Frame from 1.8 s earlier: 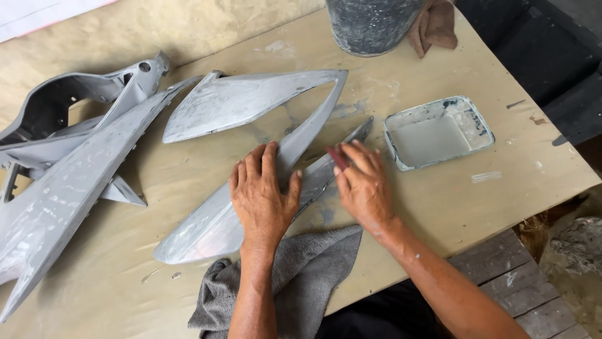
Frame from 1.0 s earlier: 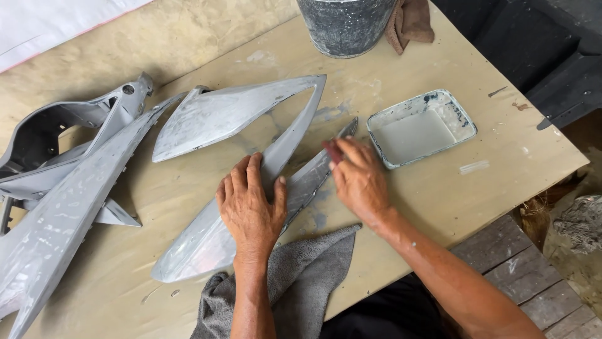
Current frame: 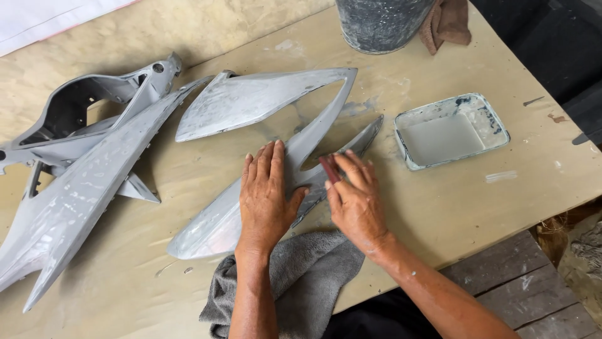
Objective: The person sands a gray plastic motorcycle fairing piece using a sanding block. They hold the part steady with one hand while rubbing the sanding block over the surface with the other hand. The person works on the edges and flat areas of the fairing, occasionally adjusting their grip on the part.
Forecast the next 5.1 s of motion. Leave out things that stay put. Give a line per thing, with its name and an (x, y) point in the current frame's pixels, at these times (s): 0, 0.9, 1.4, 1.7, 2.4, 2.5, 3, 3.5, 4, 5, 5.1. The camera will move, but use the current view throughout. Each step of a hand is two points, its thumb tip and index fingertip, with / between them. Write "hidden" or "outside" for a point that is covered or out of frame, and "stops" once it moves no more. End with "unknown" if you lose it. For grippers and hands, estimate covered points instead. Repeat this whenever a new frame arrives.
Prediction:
dark red sanding block: (329, 169) (314, 180) (314, 181) (346, 154) (336, 166) (352, 150) (357, 140) (349, 151) (344, 158) (349, 154) (349, 150)
left hand: (306, 194)/(279, 143) (279, 183)/(277, 144) (282, 179)/(276, 143) (293, 176)/(276, 144) (301, 178)/(278, 147) (302, 178)/(278, 147) (301, 175)/(278, 147) (295, 174)/(278, 149) (294, 173)/(278, 149) (300, 176)/(278, 148) (300, 175)/(277, 147)
right hand: (329, 182)/(329, 176) (314, 193)/(312, 185) (315, 193)/(314, 186) (343, 165)/(343, 157) (338, 178)/(338, 172) (352, 162)/(351, 156) (355, 153)/(357, 145) (349, 164)/(348, 158) (342, 171)/(342, 162) (348, 166)/(348, 160) (348, 164)/(348, 157)

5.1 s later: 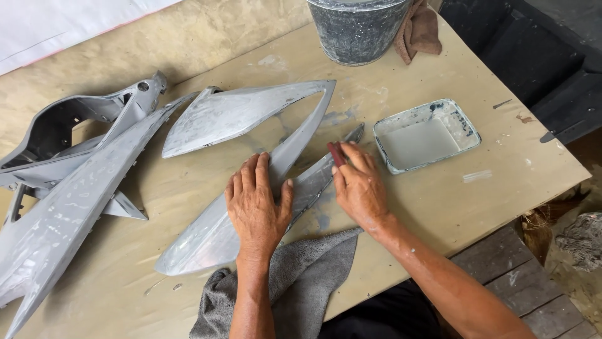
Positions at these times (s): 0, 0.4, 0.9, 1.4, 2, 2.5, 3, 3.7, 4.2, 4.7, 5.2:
gray zigzag motorcycle fairing: (280, 161) (281, 161) (271, 165) (263, 165) (259, 166) stops
dark red sanding block: (336, 154) (338, 151) (338, 151) (332, 151) (338, 143) (346, 138) (348, 137) (343, 138) (337, 145) (344, 139) (345, 139)
left hand: (289, 180)/(266, 154) (291, 183)/(266, 155) (322, 177)/(323, 162) (292, 184)/(305, 161) (294, 183)/(303, 159) (295, 183)/(304, 159) (307, 178)/(316, 152) stops
right hand: (335, 168)/(335, 161) (337, 164)/(336, 152) (337, 164)/(335, 152) (332, 163)/(331, 156) (337, 152)/(338, 148) (342, 149)/(347, 147) (345, 150)/(350, 149) (340, 151)/(344, 148) (338, 155)/(339, 149) (342, 151)/(344, 143) (341, 151)/(346, 150)

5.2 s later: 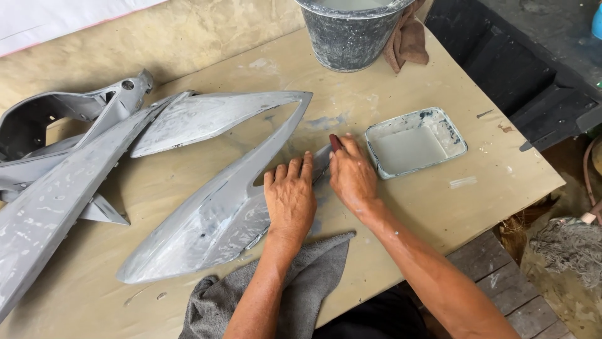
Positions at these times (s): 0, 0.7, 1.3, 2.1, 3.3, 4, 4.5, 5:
gray zigzag motorcycle fairing: (248, 169) (249, 166) (257, 159) stops
dark red sanding block: (336, 143) (322, 153) (311, 160) (322, 151) (294, 174) (300, 166) (287, 176) (310, 162)
left hand: (302, 182)/(307, 154) (300, 183)/(299, 148) (273, 183)/(242, 154) (260, 180)/(240, 152) (265, 180)/(240, 152) (253, 179)/(239, 149) (246, 181)/(242, 148) (266, 177)/(241, 149)
right hand: (332, 155)/(336, 155) (324, 164)/(321, 159) (311, 174)/(311, 168) (320, 164)/(321, 160) (297, 186)/(296, 178) (299, 179)/(300, 174) (287, 190)/(285, 181) (312, 173)/(311, 164)

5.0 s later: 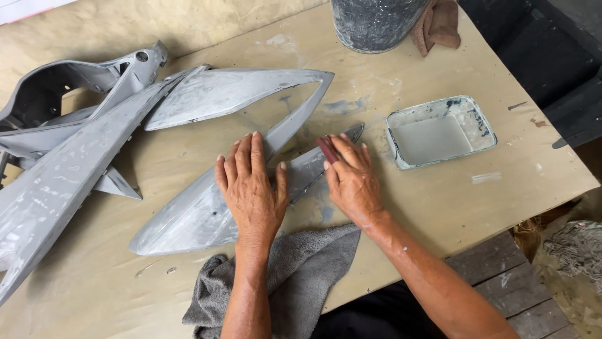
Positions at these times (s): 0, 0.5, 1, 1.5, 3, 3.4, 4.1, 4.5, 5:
dark red sanding block: (326, 151) (357, 129) (359, 128) (356, 129) (325, 153) (312, 160) (295, 170) (308, 159) (324, 148)
left hand: (282, 165)/(257, 134) (285, 165)/(258, 135) (288, 164)/(258, 135) (280, 162)/(257, 135) (267, 161)/(254, 134) (262, 159)/(252, 132) (259, 159)/(252, 131) (270, 160)/(250, 131) (283, 163)/(252, 132)
right hand: (328, 163)/(327, 154) (356, 142)/(356, 129) (355, 140)/(357, 126) (353, 142)/(354, 131) (325, 163)/(323, 152) (314, 170)/(312, 161) (297, 181)/(293, 170) (310, 171)/(307, 160) (323, 161)/(321, 150)

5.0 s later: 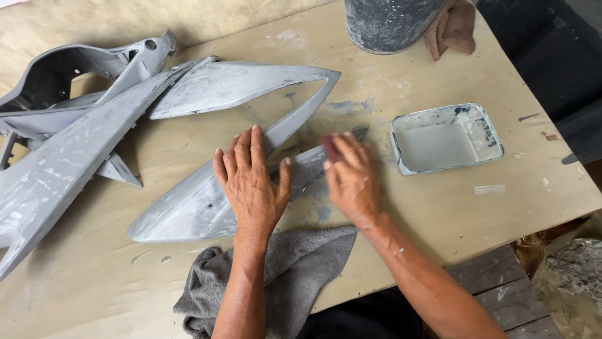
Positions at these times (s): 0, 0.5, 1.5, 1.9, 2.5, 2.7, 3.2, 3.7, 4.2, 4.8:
dark red sanding block: (331, 149) (322, 155) (323, 154) (346, 136) (369, 130) (363, 128) (351, 139) (344, 144) (333, 152) (309, 166)
left hand: (288, 161)/(258, 128) (277, 163)/(259, 130) (279, 158)/(257, 129) (279, 159)/(260, 130) (281, 160)/(261, 131) (280, 160)/(261, 131) (288, 162)/(260, 131) (283, 160)/(260, 130) (277, 159)/(258, 130) (269, 159)/(258, 129)
right hand: (329, 162)/(328, 150) (321, 168)/(320, 158) (321, 167)/(319, 152) (343, 148)/(343, 136) (362, 141)/(367, 129) (358, 139)/(361, 130) (349, 149)/(350, 148) (341, 158)/(343, 145) (332, 164)/(332, 155) (311, 178)/(312, 170)

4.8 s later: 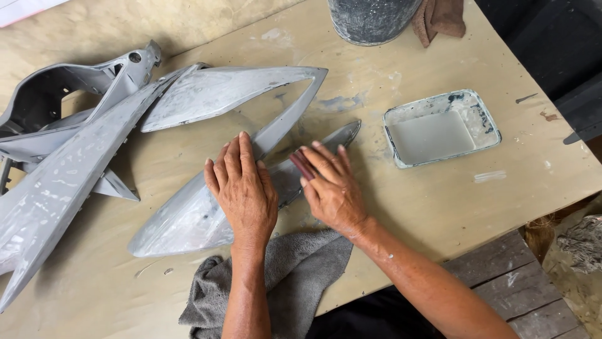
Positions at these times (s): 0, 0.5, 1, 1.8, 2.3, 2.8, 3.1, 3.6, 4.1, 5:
dark red sanding block: (302, 165) (312, 158) (329, 143) (344, 130) (360, 125) (360, 126) (359, 126) (337, 139) (317, 156) (295, 169)
right hand: (304, 178)/(305, 169) (312, 172)/(311, 162) (328, 156)/(329, 151) (342, 141)/(343, 129) (354, 138)/(358, 122) (353, 139)/(357, 121) (352, 140)/(355, 125) (337, 151)/(336, 141) (316, 168)/(316, 160) (296, 182)/(295, 171)

